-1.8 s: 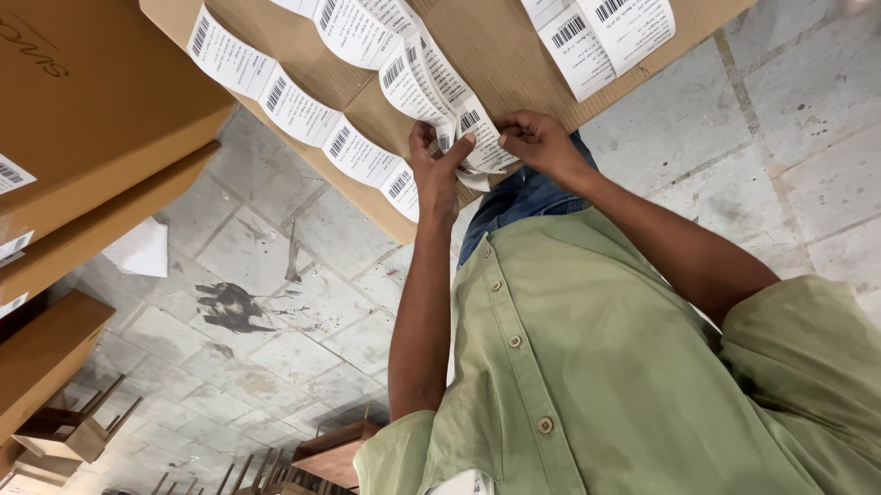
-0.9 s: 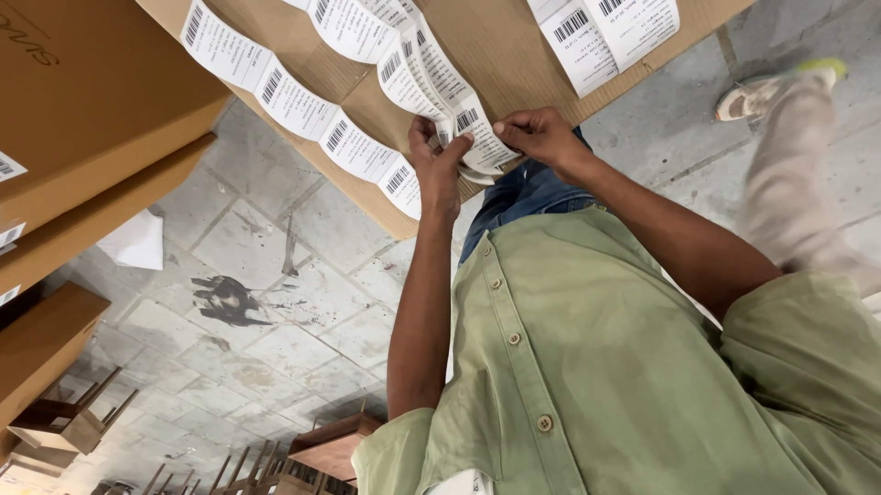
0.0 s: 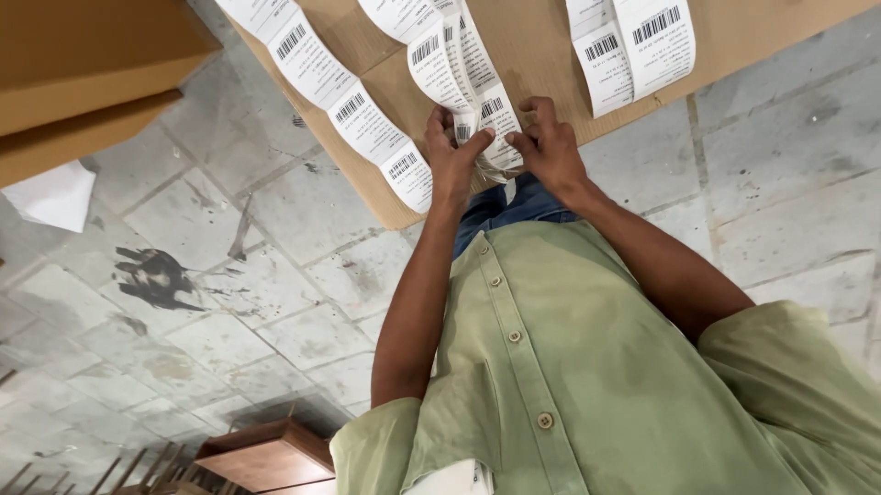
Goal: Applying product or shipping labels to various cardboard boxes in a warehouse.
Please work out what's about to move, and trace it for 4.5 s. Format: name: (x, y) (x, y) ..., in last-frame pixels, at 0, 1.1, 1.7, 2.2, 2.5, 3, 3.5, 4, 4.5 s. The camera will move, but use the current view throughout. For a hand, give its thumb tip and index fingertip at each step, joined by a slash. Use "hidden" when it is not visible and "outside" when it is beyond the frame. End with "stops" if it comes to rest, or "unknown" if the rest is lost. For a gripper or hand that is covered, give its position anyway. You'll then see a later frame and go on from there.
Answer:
stack of barcode label strips: (434, 66) (433, 71) (433, 70) (441, 73) (442, 74) (447, 87) stops
left hand: (489, 129)/(450, 103) (484, 137)/(438, 103) (486, 148)/(453, 105) (503, 142)/(469, 107) (505, 144)/(477, 111) (503, 133)/(487, 118) (507, 129)/(485, 109) stops
right hand: (511, 134)/(525, 106) (521, 151)/(529, 126) (519, 146)/(516, 117) (528, 158)/(545, 104) (510, 179)/(517, 111) (505, 165)/(526, 102) (505, 158)/(525, 102) (509, 145)/(519, 102) (507, 145)/(516, 103)

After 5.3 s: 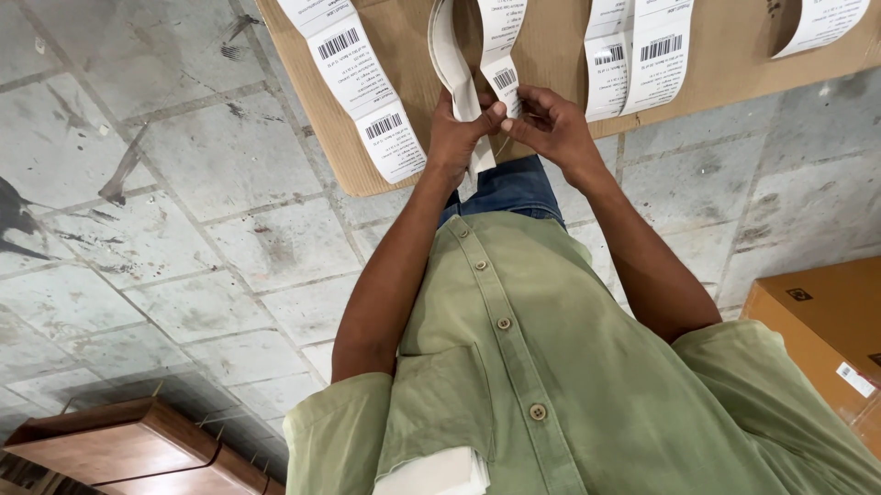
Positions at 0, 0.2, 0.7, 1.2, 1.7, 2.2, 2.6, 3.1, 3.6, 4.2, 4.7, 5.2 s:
white barcode label strip: (501, 41) (499, 42) (500, 47) (504, 51) (508, 55) (512, 51) (505, 53) (511, 52) (532, 39) (533, 45) (551, 27) (512, 15)
stack of barcode label strips: (449, 52) (448, 53) (440, 57) (439, 50) (440, 47) (438, 43) (442, 43) (445, 39) (456, 36) (457, 22) stops
white barcode label strip: hidden hidden (465, 72) (478, 54) stops
left hand: (502, 106)/(475, 75) (501, 105)/(474, 76) (489, 105)/(478, 88) (471, 112)/(444, 70) (471, 112)/(443, 69) (475, 110)/(427, 68) (487, 105)/(417, 66) (498, 89)/(410, 61) (500, 90)/(438, 49) (482, 105)/(474, 73) (495, 122)/(485, 77) (499, 116)/(486, 76)
right hand: (506, 126)/(515, 90) (506, 123)/(514, 90) (509, 123)/(514, 89) (509, 123)/(537, 75) (511, 116)/(505, 93) (515, 107)/(547, 48) (519, 102)/(532, 63) (539, 92)/(538, 69) (545, 81)/(538, 64) (556, 81)/(557, 62) (592, 46)/(610, 4) outside

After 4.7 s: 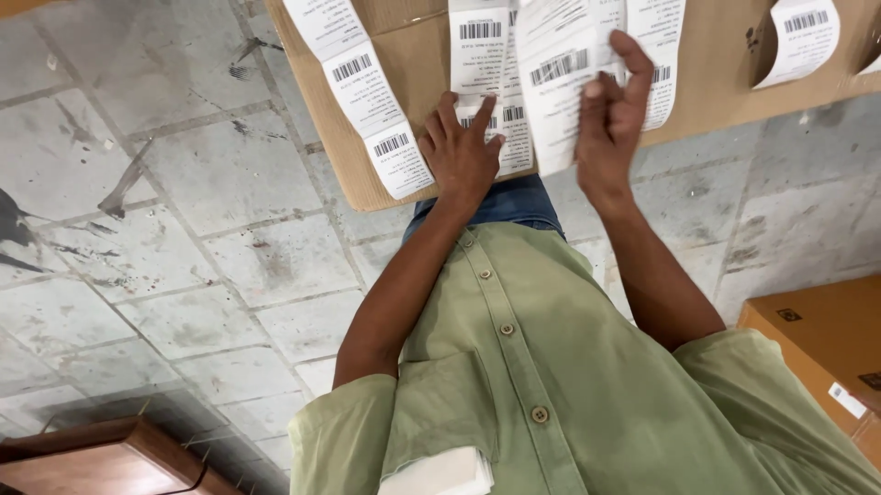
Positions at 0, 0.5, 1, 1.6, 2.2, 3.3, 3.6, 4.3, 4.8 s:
white barcode label strip: (556, 55) (519, 44) (487, 35) (493, 43) (508, 61) (505, 73) (493, 59) (461, 63) (395, 137)
left hand: (500, 142)/(491, 100) (503, 136)/(492, 99) (494, 111)/(486, 88) (513, 108)/(505, 87) (523, 108)/(504, 86) (531, 149)/(516, 102) (510, 140)/(507, 111) (482, 201)/(510, 184) (364, 165)/(360, 146)
right hand: (595, 73)/(610, 37) outside (527, 87)/(531, 56) (510, 146)/(521, 84) (523, 148)/(514, 91) (535, 134)/(514, 86) (528, 145)/(512, 81) (490, 38)/outside (516, 153)/(508, 145)

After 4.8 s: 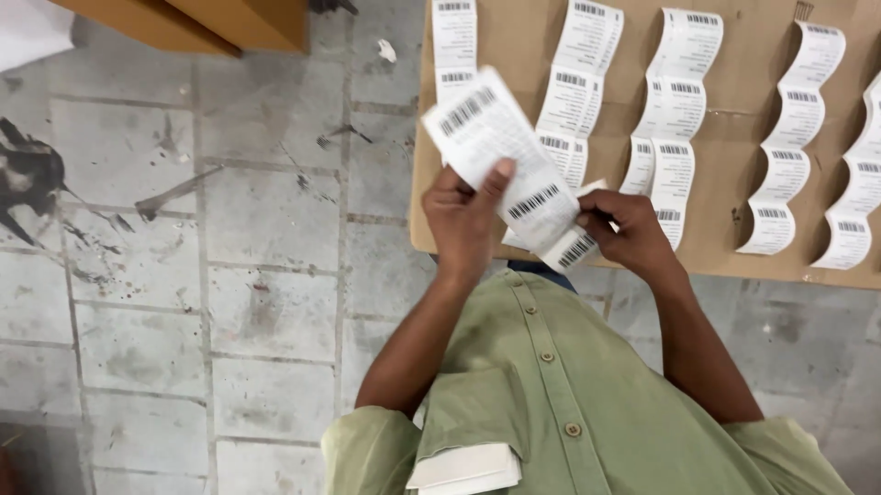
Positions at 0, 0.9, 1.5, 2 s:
white barcode label strip: (509, 172) (583, 308) (690, 325) (612, 274)
left hand: (503, 167)/(500, 159) (574, 359)/(574, 299) (705, 364)/(696, 306) (576, 308)/(573, 293)
right hand: (578, 219)/(575, 211) (629, 272)/(644, 209) (703, 277)/(704, 212) (638, 262)/(670, 209)

